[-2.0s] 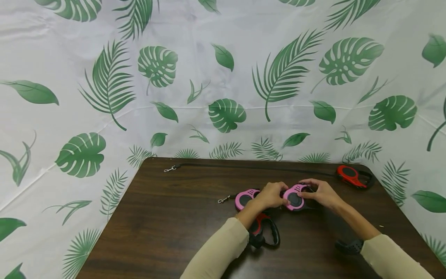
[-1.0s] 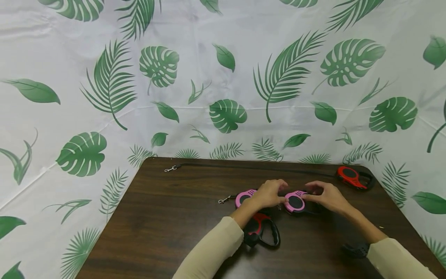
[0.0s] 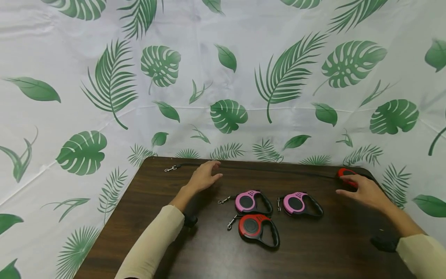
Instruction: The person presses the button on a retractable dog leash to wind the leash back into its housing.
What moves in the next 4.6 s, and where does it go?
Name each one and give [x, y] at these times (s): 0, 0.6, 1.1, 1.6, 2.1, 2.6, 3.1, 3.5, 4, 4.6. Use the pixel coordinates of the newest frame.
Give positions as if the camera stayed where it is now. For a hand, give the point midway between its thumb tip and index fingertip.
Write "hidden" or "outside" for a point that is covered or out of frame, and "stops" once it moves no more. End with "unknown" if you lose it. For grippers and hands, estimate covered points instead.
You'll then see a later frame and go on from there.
red retractable dog leash: [352, 177] [352, 177] [353, 178] [354, 179] [356, 183] [356, 185] [356, 185] [358, 185] [360, 184] [361, 185]
left hand: [224, 169] [195, 164] [186, 167] [183, 169] [179, 173] [179, 174] [178, 173] [176, 171] [172, 171] [170, 169]
right hand: [340, 185] [349, 185] [352, 187] [353, 189] [355, 192] [356, 193] [357, 191] [358, 187] [360, 183] [362, 180]

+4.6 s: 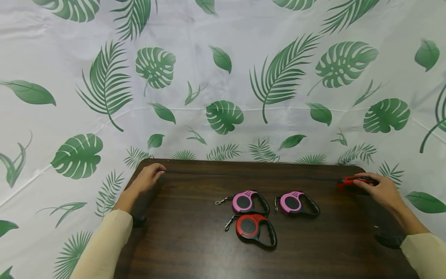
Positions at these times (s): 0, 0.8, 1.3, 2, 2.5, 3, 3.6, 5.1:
red retractable dog leash: [355, 183] [360, 186] [361, 187] [354, 183] [347, 182] [340, 181] [332, 180] [309, 178]
left hand: [166, 171] [165, 170] [164, 172] [171, 171] [176, 170] [183, 170] [189, 172] [205, 173]
right hand: [357, 179] [367, 175] [367, 177] [360, 173] [353, 172] [345, 171] [336, 170] [314, 167]

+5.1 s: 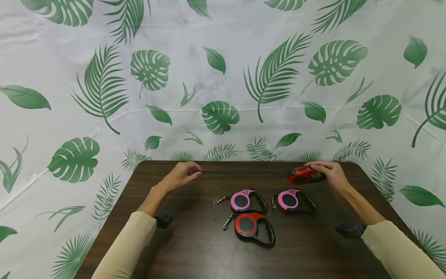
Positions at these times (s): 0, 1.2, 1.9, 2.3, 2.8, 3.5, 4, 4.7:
red retractable dog leash: [305, 175] [288, 175] [279, 176] [273, 176] [266, 177] [257, 178] [255, 178] [249, 174]
left hand: [202, 173] [220, 174] [225, 175] [229, 176] [234, 176] [240, 178] [241, 177] [241, 172]
right hand: [309, 164] [294, 165] [284, 166] [279, 166] [272, 166] [263, 168] [260, 167] [254, 164]

